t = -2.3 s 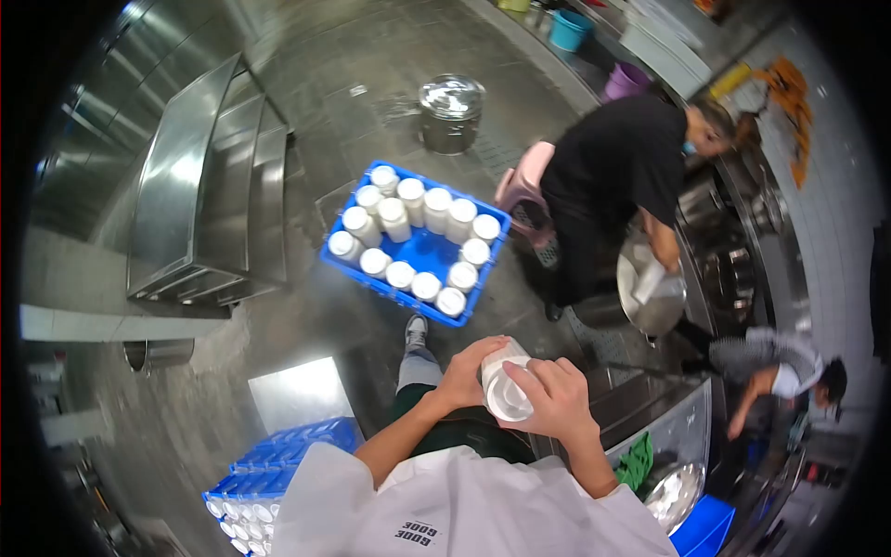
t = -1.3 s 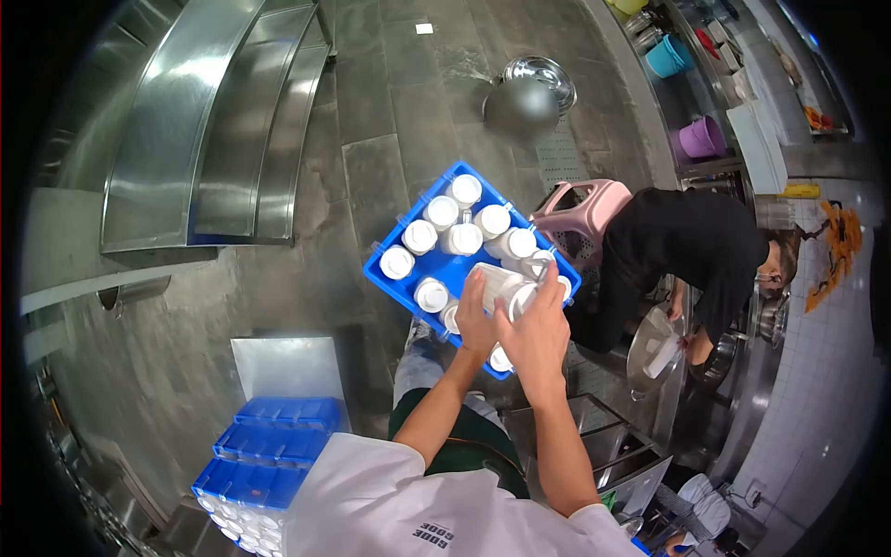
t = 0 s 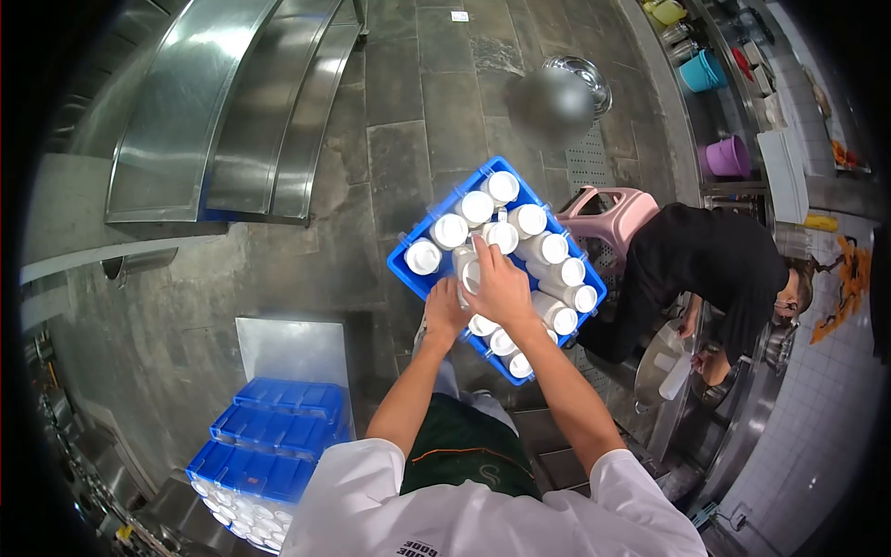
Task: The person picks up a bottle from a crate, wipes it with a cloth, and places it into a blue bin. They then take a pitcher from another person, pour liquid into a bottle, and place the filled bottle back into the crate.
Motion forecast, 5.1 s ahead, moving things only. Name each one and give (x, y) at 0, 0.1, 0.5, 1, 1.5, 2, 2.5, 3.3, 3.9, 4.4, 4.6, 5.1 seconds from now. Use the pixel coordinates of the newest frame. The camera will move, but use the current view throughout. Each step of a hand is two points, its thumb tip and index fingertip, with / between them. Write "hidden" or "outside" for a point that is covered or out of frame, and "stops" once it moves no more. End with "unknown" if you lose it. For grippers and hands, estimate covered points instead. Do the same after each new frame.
clear pitcher of white drink: hidden hidden hidden hidden hidden (683, 504) (683, 504) (651, 522) (658, 551) (633, 494) (613, 417) (538, 276)
white pitcher lid: hidden hidden hidden hidden hidden hidden (587, 550) (659, 528) (653, 543) (611, 482) (591, 407) (527, 272)
left hand: (471, 303)/(457, 281) (472, 302)/(456, 279) (472, 306)/(455, 279) (465, 287)/(448, 264) (454, 269)/(441, 255) (572, 438)/(586, 430) (606, 507)/(616, 499) (641, 517)/(651, 509) (633, 536)/(652, 518) (588, 472)/(611, 445) (529, 409)/(526, 373) (413, 384)/(405, 366)
right hand: (466, 286)/(482, 236) (466, 282)/(483, 234) (459, 274)/(479, 234) (501, 278)/(515, 262) (493, 273)/(513, 257) (556, 509)/(557, 505) (586, 546)/(584, 555) (660, 523)/(670, 523) (644, 544)/(665, 538) (598, 481)/(630, 467) (576, 405)/(611, 389) (513, 272)/(539, 263)

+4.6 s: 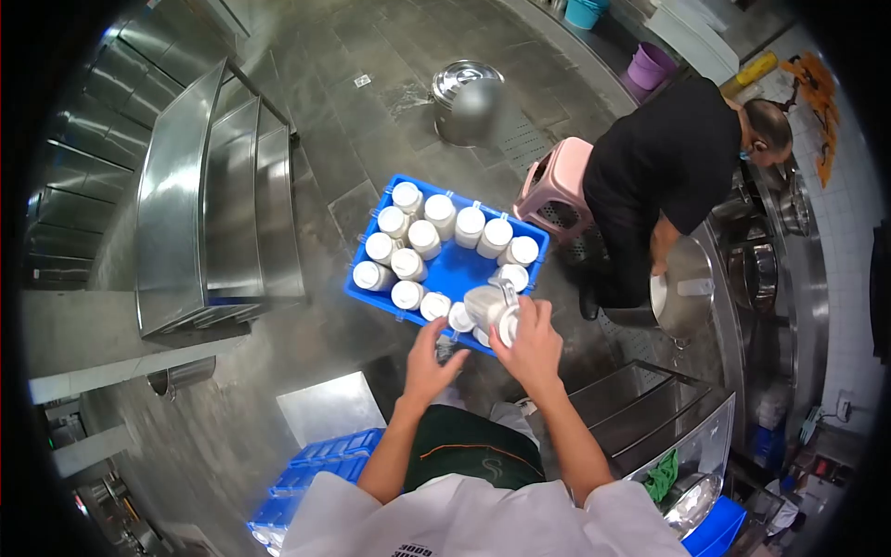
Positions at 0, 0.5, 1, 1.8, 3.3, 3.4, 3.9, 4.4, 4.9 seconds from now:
clear pitcher of white drink: (494, 312) (449, 248) (458, 246) hidden hidden hidden hidden hidden (460, 254)
white pitcher lid: (511, 326) (454, 251) (458, 248) hidden hidden hidden hidden hidden (459, 249)
empty blue plastic bin: (713, 529) (713, 529) (713, 529) (713, 529) outside outside outside (599, 549) (601, 533)
left hand: (465, 354)/(444, 321) (384, 376)/(376, 364) (406, 376)/(400, 365) (628, 470)/(636, 460) (674, 497)/(676, 480) (672, 487)/(671, 478) (656, 509)/(652, 505) (571, 532)/(570, 528) (570, 485)/(575, 493)
right hand: (495, 330)/(522, 300) (440, 255)/(458, 237) (446, 275)/(464, 246) (617, 550)/(613, 541) outside outside (585, 555)/(585, 555) (596, 545)/(594, 537) outside

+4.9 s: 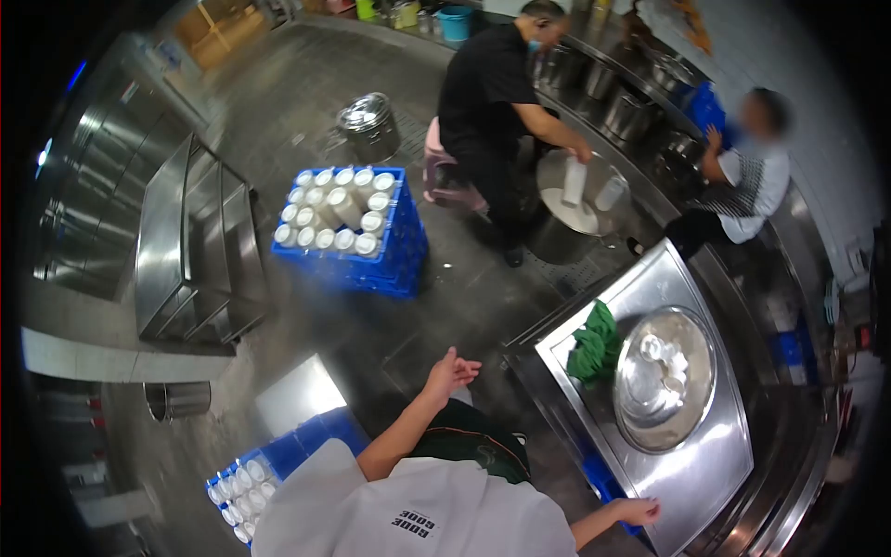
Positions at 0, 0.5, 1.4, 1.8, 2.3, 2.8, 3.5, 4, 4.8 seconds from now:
clear pitcher of white drink: hidden hidden hidden hidden hidden (595, 137) (595, 137) (587, 143) (533, 155)
white pitcher lid: hidden hidden hidden (648, 329) (649, 372) (646, 372) (651, 370) (670, 350) (530, 157)
left hand: (454, 350)/(470, 366) (404, 306)/(414, 294) (588, 271)/(598, 263) (542, 268)/(546, 267) (515, 237)/(517, 237) (526, 226)/(523, 220) (586, 177)/(566, 151) (593, 164)/(578, 139) (544, 198)/(527, 177)
right hand: (655, 502)/(658, 502) (624, 382)/(632, 369) (647, 343)/(658, 332) (641, 332)/(657, 320) (646, 359)/(644, 380) (657, 369)/(665, 375) (661, 372)/(671, 375) (685, 352)/(688, 352) (530, 160)/(534, 129)

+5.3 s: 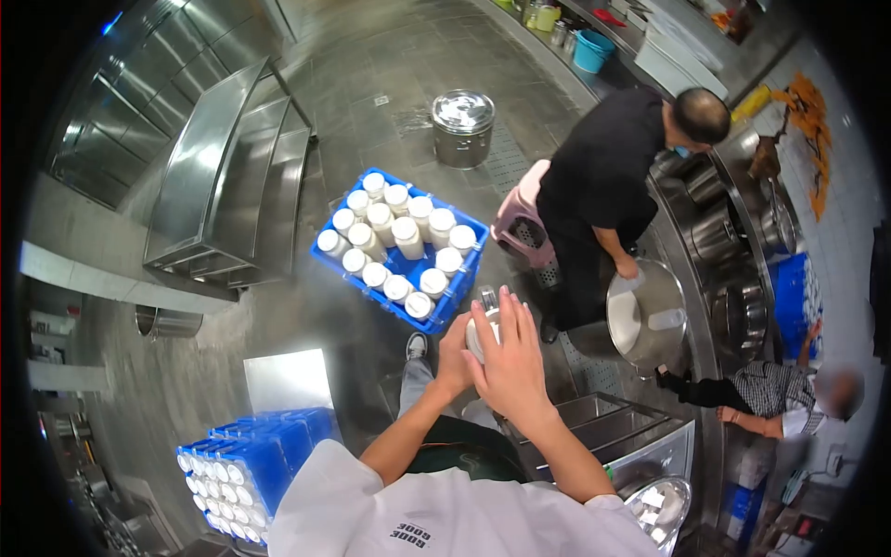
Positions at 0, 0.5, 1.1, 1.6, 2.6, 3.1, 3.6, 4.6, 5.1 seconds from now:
clear pitcher of white drink: (484, 329) (374, 245) (362, 235) (378, 246) stops
white pitcher lid: (483, 334) (373, 247) (365, 238) (379, 247) stops
white pitcher lid: hidden hidden hidden hidden hidden hidden (635, 529) (611, 554) (608, 548)
left hand: (497, 347)/(479, 313) (389, 265)/(373, 231) (330, 395)/(321, 387) (346, 408)/(345, 405) (335, 406)/(338, 405) (399, 343)/(404, 365) (506, 450)/(517, 459) (573, 464)/(576, 458) (570, 508)/(580, 504)
right hand: (470, 354)/(482, 304) (367, 263)/(363, 232) (361, 246)/(362, 224) (372, 258)/(374, 238) (399, 244)/(423, 236) (518, 428)/(521, 421) (625, 526)/(645, 532) (609, 551)/(620, 553) (610, 544)/(621, 547)

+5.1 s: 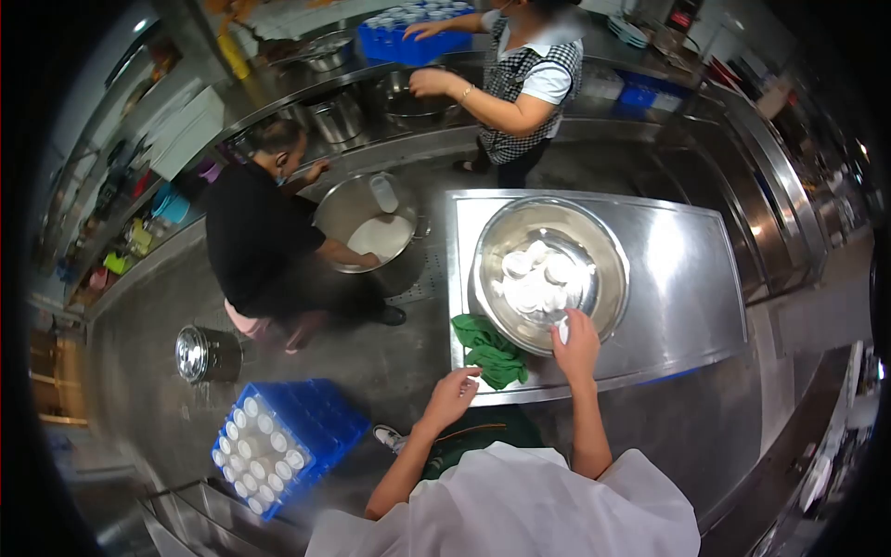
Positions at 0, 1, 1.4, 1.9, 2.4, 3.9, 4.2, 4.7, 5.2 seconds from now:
left hand: (474, 385)/(476, 369) (454, 402)/(456, 378) (450, 403)/(460, 379) (451, 402)/(460, 378) (452, 404)/(460, 379) (449, 405)/(456, 376) (450, 406)/(456, 375) (451, 410)/(456, 376) (453, 414)/(456, 377)

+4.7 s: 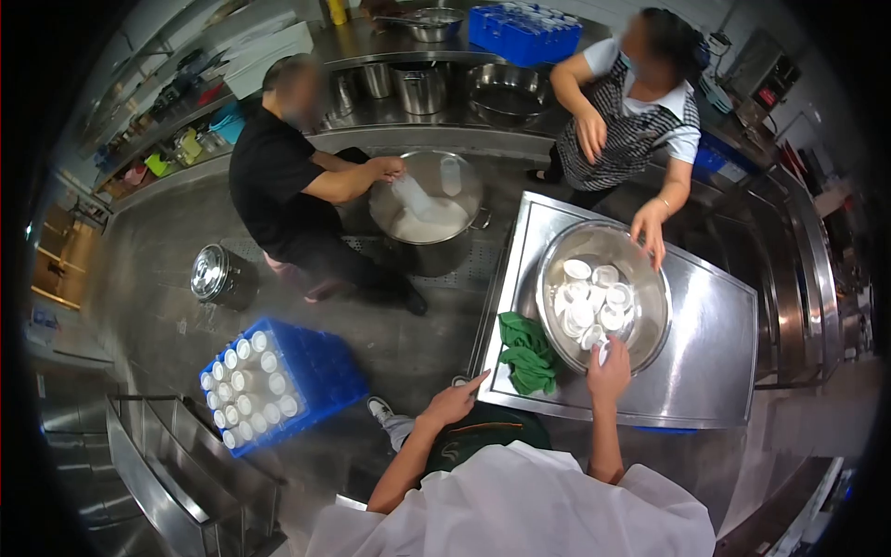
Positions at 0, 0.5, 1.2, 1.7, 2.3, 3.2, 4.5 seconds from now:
left hand: (472, 402)/(488, 369) (472, 406)/(488, 370) (470, 393)/(483, 368) (447, 349)/(452, 361) (457, 377)/(461, 378) stops

